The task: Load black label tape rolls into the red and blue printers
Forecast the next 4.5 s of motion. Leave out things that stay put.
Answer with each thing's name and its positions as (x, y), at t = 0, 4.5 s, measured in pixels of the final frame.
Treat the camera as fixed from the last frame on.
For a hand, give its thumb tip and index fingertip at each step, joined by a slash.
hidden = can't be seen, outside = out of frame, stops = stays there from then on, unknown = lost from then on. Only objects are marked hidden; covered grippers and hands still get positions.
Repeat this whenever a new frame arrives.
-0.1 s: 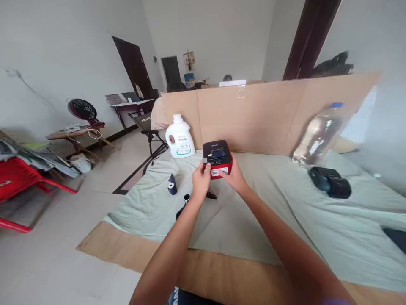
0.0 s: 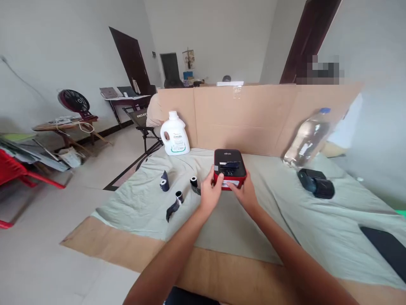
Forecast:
red and black label printer: (229, 169) (238, 185)
left hand: (220, 174)/(216, 165) (227, 189)/(224, 178)
right hand: (227, 182)/(238, 166) (332, 164)/(310, 158)

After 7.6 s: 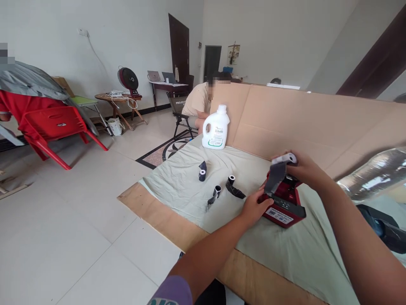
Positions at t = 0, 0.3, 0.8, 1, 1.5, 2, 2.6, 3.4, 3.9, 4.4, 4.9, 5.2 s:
red and black label printer: (283, 205) (285, 195) (285, 201) (284, 199) (284, 200) (285, 198) (284, 205) (285, 205) (285, 202) (285, 203) (290, 207) (288, 203)
black label tape roll with white core: (283, 162) (216, 168) (208, 174) (210, 174) (213, 173) stops
thin black label tape roll: (217, 192) (217, 192) (217, 192) (217, 192) (217, 192) (236, 179) (299, 167) (288, 177) (280, 186) (281, 191) (288, 200) hidden
left hand: (273, 201)/(273, 190) (270, 200)/(272, 191) (268, 196)/(272, 188) (268, 195)/(273, 188) (268, 197)/(272, 189) (265, 197)/(271, 193) (267, 196)/(271, 190) (267, 196)/(271, 190) (268, 196)/(272, 190) (266, 197)/(271, 189) (283, 211)/(287, 202) (283, 215)/(289, 205)
right hand: (279, 169)/(279, 161) (220, 169)/(218, 166) (213, 177)/(209, 171) (212, 177)/(211, 171) (221, 186)/(211, 182) (237, 182)/(233, 172) (301, 160)/(295, 162) (287, 189)/(282, 181) (285, 195)/(282, 190) (284, 197)/(280, 194) (293, 199)/(288, 198) (306, 178)/(300, 175)

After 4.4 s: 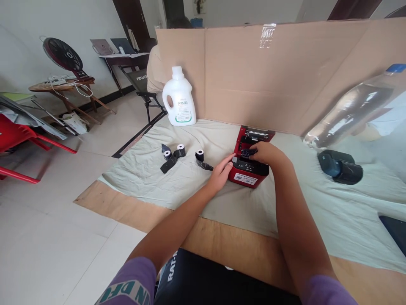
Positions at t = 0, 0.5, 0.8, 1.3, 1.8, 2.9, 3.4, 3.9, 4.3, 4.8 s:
red and black label printer: (249, 165) (254, 168) (254, 165) (252, 163) (251, 162) (251, 163) (250, 164) (248, 166) (242, 154) (182, 123)
left hand: (231, 163)/(236, 154) (247, 174)/(251, 163) (247, 177)/(252, 167) (246, 177)/(248, 160) (245, 176)/(238, 150) (245, 176)/(241, 155) (245, 176)/(240, 154) (242, 174)/(236, 153) (233, 155)/(234, 143) (179, 122)/(181, 119)
right hand: (252, 159)/(248, 157) (255, 159)/(252, 160) (269, 134)/(265, 133) (263, 160)/(267, 147) (264, 162)/(265, 147) (264, 162)/(264, 149) (267, 161)/(266, 153) (268, 165)/(262, 158) (241, 161)/(254, 144) (185, 127)/(190, 122)

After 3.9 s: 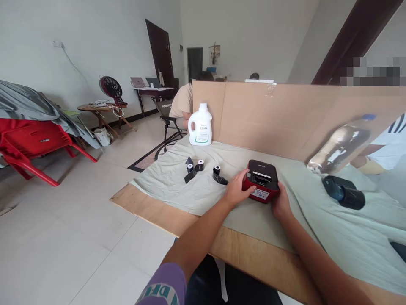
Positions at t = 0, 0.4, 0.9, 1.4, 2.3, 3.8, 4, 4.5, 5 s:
red and black label printer: (261, 180) (258, 171) (206, 145) stops
dark blue label printer: (341, 191) (341, 191) (341, 191) (341, 191) (341, 191) (257, 186) (259, 188) (256, 190) (255, 189)
left hand: (256, 187)/(250, 170) (248, 171)/(249, 162) (203, 142)/(204, 140) (202, 146)/(202, 141) (211, 138)/(204, 138) unknown
right hand: (278, 182)/(272, 176) (255, 175)/(265, 163) (206, 146)/(210, 143) (206, 149)/(211, 143) (367, 192)/(399, 196) (259, 186)/(269, 174) (277, 182)/(275, 178) (273, 191)/(272, 181) (271, 188)/(269, 181)

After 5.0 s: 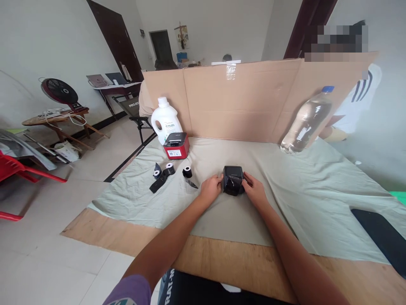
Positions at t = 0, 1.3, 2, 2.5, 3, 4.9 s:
black label tape roll with white core: (170, 169) (170, 169) (170, 169) (170, 169) hidden (219, 157)
black label tape roll with long tail: hidden hidden (235, 172) (231, 163) (168, 165) (178, 169)
right hand: (243, 180)/(242, 171) (245, 170)/(241, 163) (236, 173)/(233, 171) (233, 160)/(232, 157) (168, 163)/(168, 160) (223, 159)/(223, 142)

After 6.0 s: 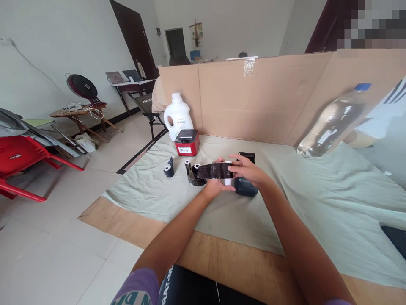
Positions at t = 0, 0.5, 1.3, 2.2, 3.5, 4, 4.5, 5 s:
dark blue label printer: (246, 184) (246, 184) (246, 181) (246, 177) (245, 182) (244, 180) (256, 178) (336, 171)
black label tape roll with white core: (227, 172) (225, 175) (245, 169) (245, 175) hidden hidden hidden hidden
left hand: (237, 187)/(228, 167) (235, 182)/(228, 167) (243, 188)/(245, 182) (245, 191)/(248, 190) (237, 173)/(234, 168) (233, 175)/(235, 170) (253, 176)/(252, 168) (332, 170)/(327, 166)
right hand: (229, 167)/(227, 157) (227, 173)/(224, 164) (248, 169)/(240, 164) (247, 157)/(245, 150) (246, 176)/(248, 168) (254, 178)/(254, 172) (249, 187)/(266, 172) (325, 178)/(341, 171)

